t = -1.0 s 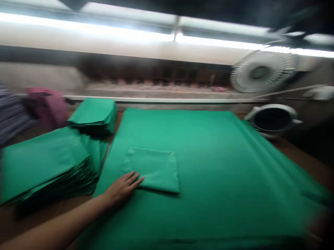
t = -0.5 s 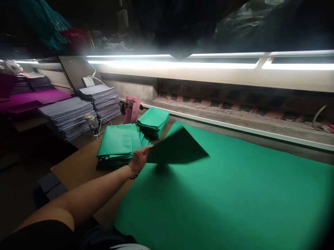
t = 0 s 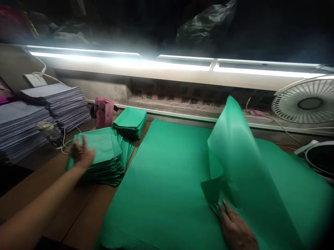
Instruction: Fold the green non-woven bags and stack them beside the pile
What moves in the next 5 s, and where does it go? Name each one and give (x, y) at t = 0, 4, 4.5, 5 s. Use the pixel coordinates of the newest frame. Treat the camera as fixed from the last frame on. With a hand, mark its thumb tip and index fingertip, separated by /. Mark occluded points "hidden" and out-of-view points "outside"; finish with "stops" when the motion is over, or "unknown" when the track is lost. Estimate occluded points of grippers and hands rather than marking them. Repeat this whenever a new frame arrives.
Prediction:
large green non-woven bag: (245, 170) (174, 162) (176, 173) (169, 174)
right hand: (225, 217)/(219, 205) (206, 140)/(213, 140) unknown

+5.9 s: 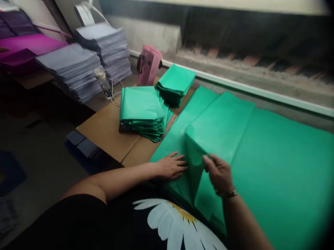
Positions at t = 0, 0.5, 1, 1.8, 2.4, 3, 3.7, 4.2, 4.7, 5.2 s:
large green non-woven bag: (214, 142) (209, 150) (203, 151) (197, 149) (200, 136) (200, 151) (228, 162) (216, 150) (217, 155) (219, 153)
right hand: (201, 159)/(204, 167) (182, 175)/(188, 185) (166, 179)/(168, 184) (198, 185)/(202, 168) (227, 119)/(233, 115) (219, 224)/(215, 199) unknown

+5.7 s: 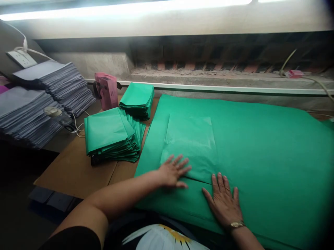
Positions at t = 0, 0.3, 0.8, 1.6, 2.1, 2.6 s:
large green non-woven bag: (189, 149) (189, 151) (193, 146) (189, 155) (190, 156) (190, 158)
left hand: (185, 186)/(187, 165) (162, 178)/(170, 163) (168, 152)/(174, 145) (169, 147)/(159, 151) (164, 147)/(164, 137) (179, 144)/(180, 135)
right hand: (203, 190)/(213, 177) (204, 149)/(213, 144) (217, 133)/(215, 128) (217, 164)/(216, 173) (218, 167)/(218, 176) (216, 168)/(217, 177)

